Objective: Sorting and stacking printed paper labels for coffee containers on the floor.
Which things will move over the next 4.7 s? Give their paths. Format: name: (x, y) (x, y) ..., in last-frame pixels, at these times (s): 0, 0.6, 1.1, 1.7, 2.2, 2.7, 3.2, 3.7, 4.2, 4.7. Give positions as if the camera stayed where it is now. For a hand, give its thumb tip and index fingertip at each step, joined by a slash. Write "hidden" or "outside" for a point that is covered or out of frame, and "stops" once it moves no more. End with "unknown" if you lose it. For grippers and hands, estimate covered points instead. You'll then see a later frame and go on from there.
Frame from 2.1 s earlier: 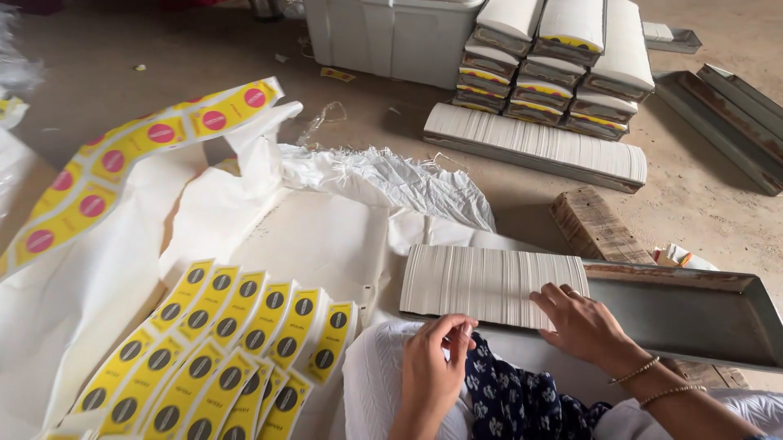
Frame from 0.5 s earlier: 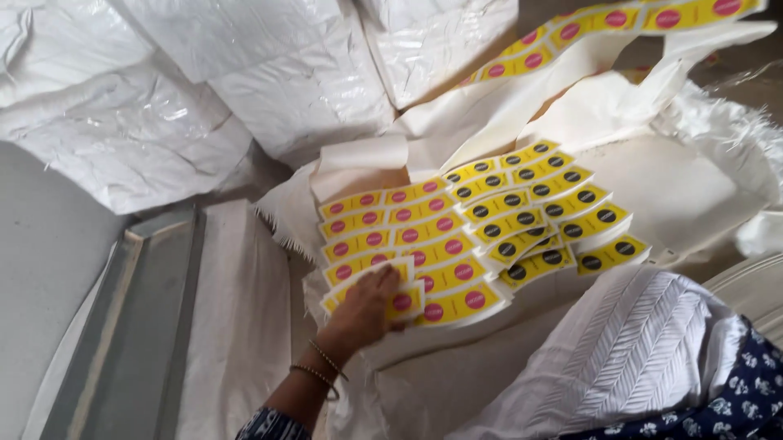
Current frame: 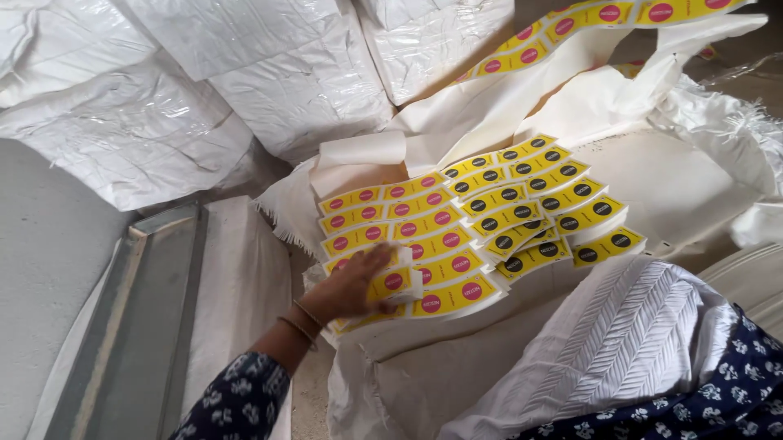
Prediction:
stack of yellow labels with pink circles: (385, 288) (389, 307) (405, 351) outside outside outside outside outside outside outside
left hand: (391, 308)/(388, 252) (384, 334)/(383, 266) (394, 373)/(363, 308) outside/(771, 384) outside outside outside outside outside outside

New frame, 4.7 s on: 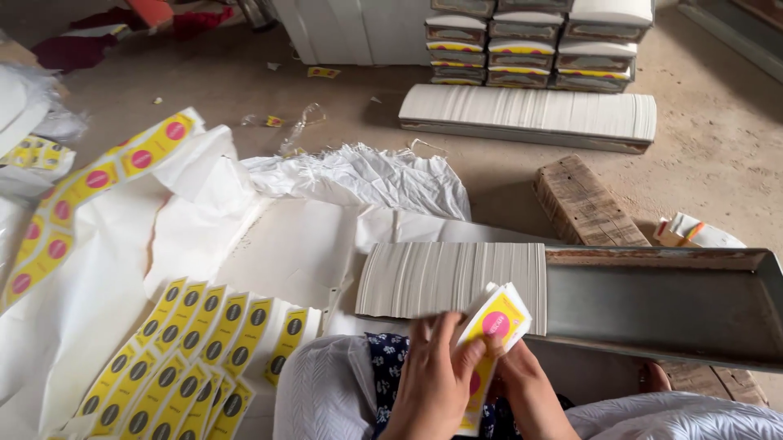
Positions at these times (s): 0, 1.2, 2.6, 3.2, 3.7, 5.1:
stack of yellow labels with pink circles: (489, 342) outside outside outside outside (574, 294)
left hand: (476, 339)/(452, 329) outside/(246, 425) outside/(255, 400) outside/(242, 415) outside (557, 306)/(552, 273)
right hand: (511, 338)/(478, 339) outside/(310, 404) outside/(324, 409) outside/(283, 406) outside/(286, 413) (578, 295)/(586, 296)

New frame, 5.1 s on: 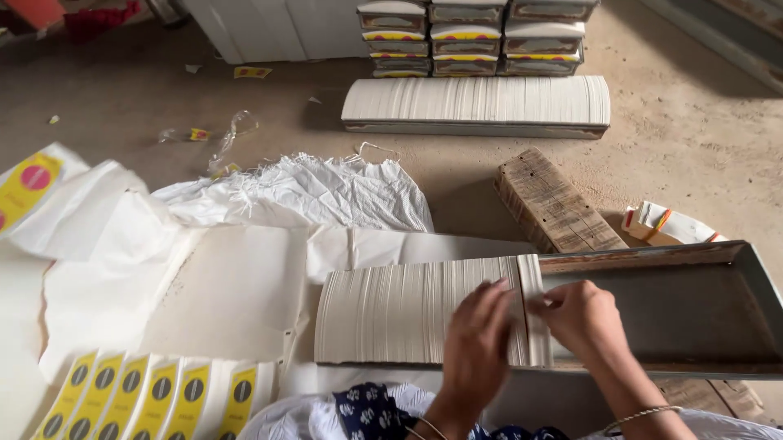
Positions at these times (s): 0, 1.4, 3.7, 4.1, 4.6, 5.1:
left hand: (516, 326)/(507, 291) (549, 367)/(523, 294) outside outside outside outside
right hand: (534, 303)/(542, 301) (550, 291)/(546, 266) outside/(288, 404) outside outside outside

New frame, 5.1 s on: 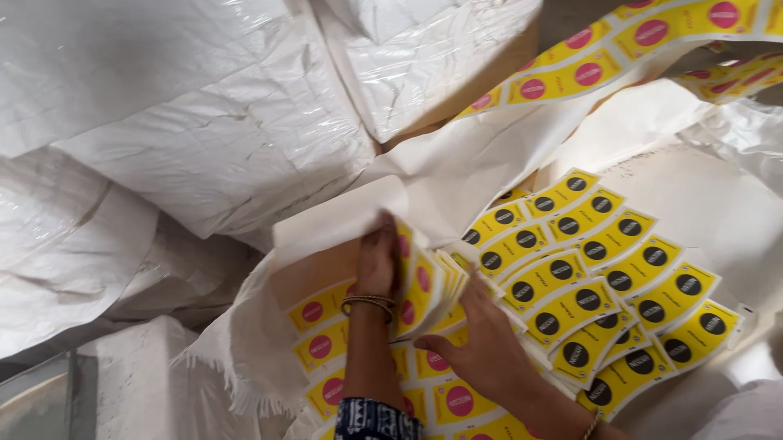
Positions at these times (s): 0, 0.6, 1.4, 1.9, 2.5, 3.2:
stack of yellow labels with pink circles: (420, 281) (405, 279) (402, 279) (417, 284) (419, 291) (444, 293)
small bunch of yellow labels with black circles: (455, 281) (461, 287) (483, 277) (492, 249) (492, 249) hidden
left hand: (386, 217)/(400, 239) (377, 216)/(404, 240) (379, 224)/(401, 250) (382, 230)/(410, 232) (363, 230)/(400, 244) (400, 246)/(400, 247)
right hand: (424, 334)/(447, 280) (460, 286)/(466, 273) (478, 285)/(501, 249) (444, 284)/(458, 230) (453, 266)/(470, 219) (418, 297)/(425, 293)

